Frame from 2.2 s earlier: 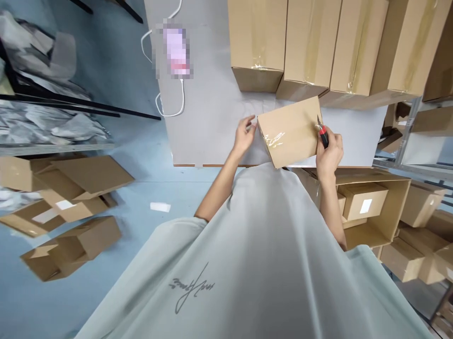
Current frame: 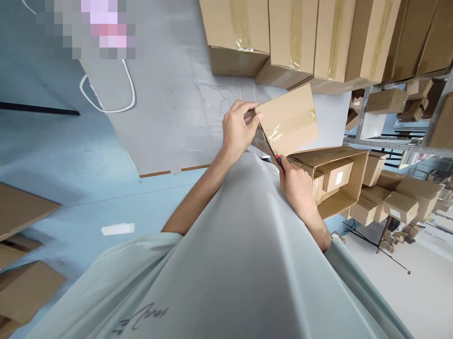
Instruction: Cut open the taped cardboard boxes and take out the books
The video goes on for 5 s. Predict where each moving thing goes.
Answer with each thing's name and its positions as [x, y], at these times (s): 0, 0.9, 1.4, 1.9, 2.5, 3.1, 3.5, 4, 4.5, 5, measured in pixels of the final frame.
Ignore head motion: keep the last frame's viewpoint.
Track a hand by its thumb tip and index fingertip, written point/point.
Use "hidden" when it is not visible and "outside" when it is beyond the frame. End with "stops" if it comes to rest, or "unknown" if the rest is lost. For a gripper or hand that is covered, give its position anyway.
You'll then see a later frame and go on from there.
taped cardboard box: [286, 123] [281, 119] [275, 118] [273, 117] [274, 121] [275, 119] [253, 124] [232, 128] [266, 121] [266, 120]
red and black utility knife: [278, 161] [331, 127] [329, 122] [328, 121] [330, 129] [334, 135] [309, 119] [309, 124] stops
left hand: [265, 113]/[262, 105] [310, 124]/[309, 117] [304, 125]/[304, 118] [302, 126]/[303, 117] [302, 126]/[302, 120] [300, 125]/[300, 117] [246, 123]/[220, 112] [171, 133]/[181, 138] unknown
right hand: [281, 167]/[278, 158] [320, 133]/[316, 125] [313, 131]/[308, 119] [312, 132]/[309, 120] [317, 142]/[313, 130] [321, 145]/[316, 134] [304, 128]/[304, 123] [283, 116]/[268, 119] [301, 121]/[294, 119] [290, 118]/[288, 107]

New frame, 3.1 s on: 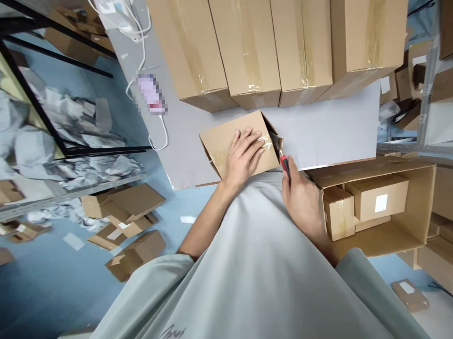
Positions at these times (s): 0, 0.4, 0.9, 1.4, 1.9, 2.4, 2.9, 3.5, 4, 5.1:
taped cardboard box: [240, 146] [236, 148] [218, 155] [238, 147] [239, 146] [236, 144] [238, 144] [233, 143] [230, 141] [200, 176]
red and black utility knife: [285, 165] [306, 133] [302, 141] stops
yellow book with blue spine: hidden hidden hidden hidden [241, 149] [241, 149] [241, 149] [252, 143] [261, 138] [177, 159]
left hand: [260, 151]/[263, 141] [201, 156]/[187, 148] [166, 166]/[177, 168] unknown
right hand: [287, 173]/[289, 158] [307, 142]/[310, 136] [254, 139]/[250, 142] [261, 147]/[270, 140] [260, 141]/[260, 129] [248, 93]/[247, 95] [246, 161]/[251, 157] [270, 157]/[268, 150] [276, 153]/[268, 149] [200, 168]/[203, 133]

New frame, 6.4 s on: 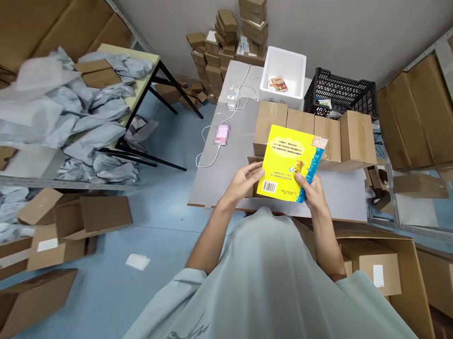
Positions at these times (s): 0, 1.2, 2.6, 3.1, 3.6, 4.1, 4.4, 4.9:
yellow book with blue spine: [291, 165] [286, 167] [271, 154] [283, 162] [288, 163] [288, 180] [281, 166] [282, 166]
left hand: [269, 172]/[268, 164] [277, 172]/[276, 174] [273, 167]/[271, 166] [268, 163]/[266, 159] [271, 172]/[269, 168] [265, 172]/[269, 165] [266, 169]/[265, 154] [269, 161]/[263, 165]
right hand: [294, 174]/[290, 169] [298, 172]/[293, 167] [280, 172]/[288, 155] [294, 168]/[288, 165] [296, 174]/[292, 168] [298, 178]/[294, 167] [300, 171]/[300, 157] [300, 164]/[298, 173]

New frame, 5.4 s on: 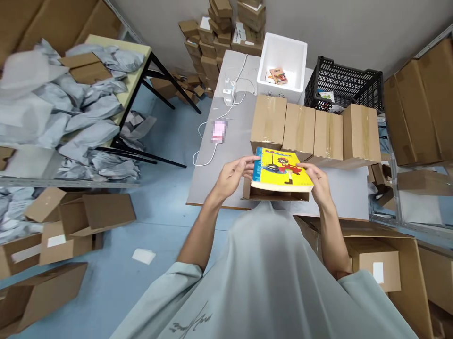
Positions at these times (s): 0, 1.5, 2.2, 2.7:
yellow book with blue spine: [281, 171] [281, 153] [258, 169] [288, 167]
left hand: [252, 161]/[260, 161] [273, 185]/[273, 175] [240, 178]/[243, 176] [273, 176]/[276, 167]
right hand: [308, 168]/[296, 170] [272, 178]/[279, 160] [264, 179]/[268, 172] [296, 188]/[298, 178]

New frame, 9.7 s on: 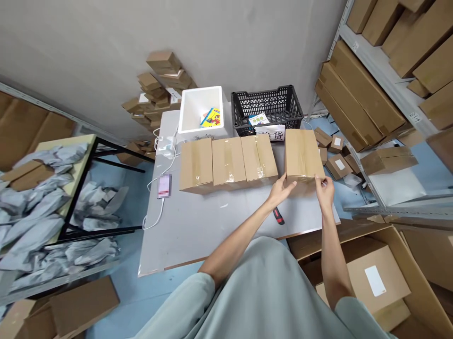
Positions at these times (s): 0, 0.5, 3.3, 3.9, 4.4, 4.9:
large taped cardboard box: [304, 157] [277, 208] [211, 233] [212, 232] [221, 228] [220, 231]
right hand: [316, 174]/[317, 175] [247, 261]/[255, 237] [232, 250]/[239, 241] [230, 228]/[241, 227] [237, 241]/[244, 232] [237, 228]/[244, 230]

